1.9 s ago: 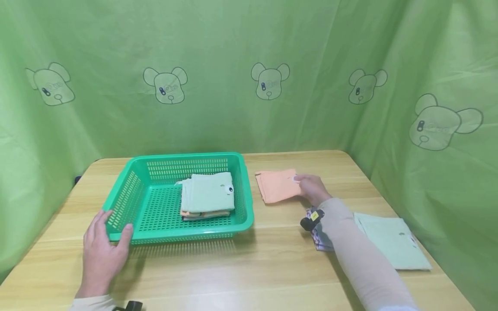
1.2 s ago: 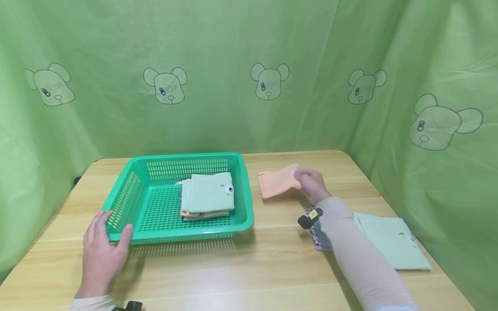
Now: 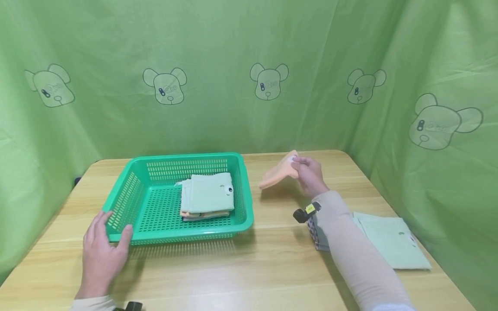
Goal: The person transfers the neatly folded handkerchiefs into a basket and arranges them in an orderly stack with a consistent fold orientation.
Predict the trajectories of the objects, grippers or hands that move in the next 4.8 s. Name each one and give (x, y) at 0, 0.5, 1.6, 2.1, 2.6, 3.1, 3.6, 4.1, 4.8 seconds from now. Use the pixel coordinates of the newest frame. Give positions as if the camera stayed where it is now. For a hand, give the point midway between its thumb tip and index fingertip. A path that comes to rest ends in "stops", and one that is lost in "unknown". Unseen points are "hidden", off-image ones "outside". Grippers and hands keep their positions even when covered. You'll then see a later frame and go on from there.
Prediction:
orange folded handkerchief: (281, 170) (280, 164) (271, 150) (262, 149) (252, 149) (240, 151) (232, 150) (223, 151) (213, 159)
right hand: (303, 162) (303, 154) (294, 141) (286, 139) (276, 140) (264, 141) (255, 139) (247, 139) (237, 147)

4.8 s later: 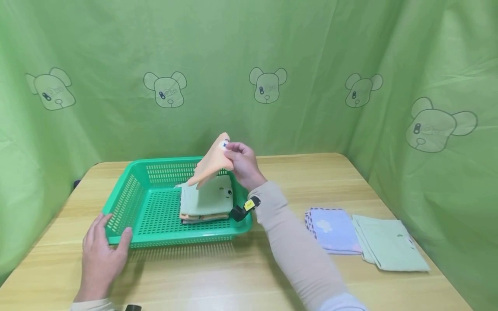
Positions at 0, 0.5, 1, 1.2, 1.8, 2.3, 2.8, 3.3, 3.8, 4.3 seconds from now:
orange folded handkerchief: (212, 162) (202, 168) (196, 172) (192, 176) (203, 189) stops
right hand: (236, 150) (226, 156) (217, 160) (217, 166) (228, 179) (230, 170) (230, 164) (234, 161) (242, 158) (264, 164)

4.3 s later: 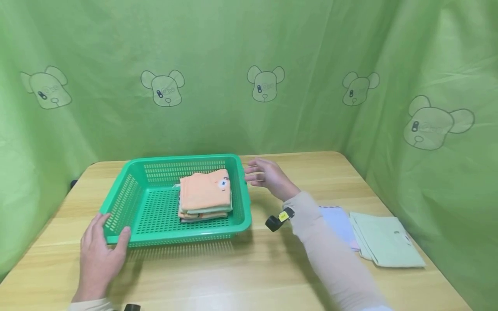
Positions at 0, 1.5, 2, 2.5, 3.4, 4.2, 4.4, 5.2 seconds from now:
blue flower-print handkerchief: (337, 225) (328, 230) (308, 194) (308, 194) (301, 188) (298, 183) (296, 180) (290, 172)
right hand: (263, 162) (341, 212) (323, 177) (331, 187) (327, 185) (318, 169) (317, 168) (312, 162)

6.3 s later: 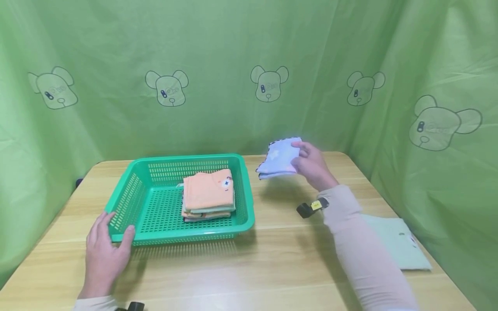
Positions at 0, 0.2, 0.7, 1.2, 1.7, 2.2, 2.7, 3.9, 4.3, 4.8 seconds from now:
blue flower-print handkerchief: (280, 159) (275, 157) (260, 155) (242, 157) (228, 162) (219, 165) (212, 170) (205, 187) stops
right hand: (304, 153) (299, 151) (284, 149) (265, 152) (252, 154) (243, 158) (237, 163) (231, 181) stops

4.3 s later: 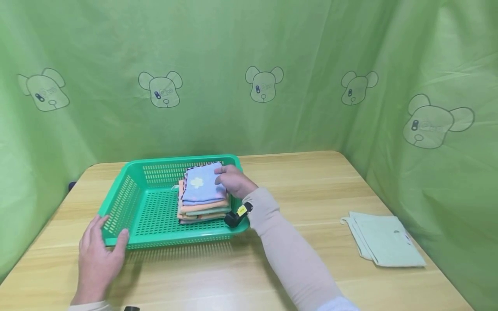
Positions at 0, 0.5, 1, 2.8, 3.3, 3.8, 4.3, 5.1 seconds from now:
pale green folded handkerchief: (384, 239) (384, 239) (384, 239) (384, 239) (373, 230) (364, 221) (355, 213) (343, 209)
right hand: (228, 177) (230, 176) (232, 172) (373, 199) unknown

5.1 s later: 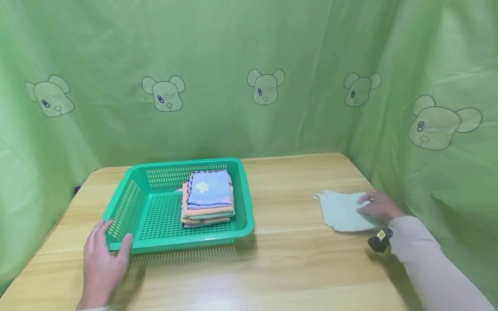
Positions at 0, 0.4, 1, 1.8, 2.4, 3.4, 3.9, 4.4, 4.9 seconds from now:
pale green folded handkerchief: (348, 212) (339, 204) (332, 197) (323, 185) (311, 177) (291, 166) (279, 162) (263, 160) (248, 159)
right hand: (369, 205) (361, 194) (354, 184) (344, 173) (335, 166) (316, 156) (304, 151) (289, 148) (272, 149)

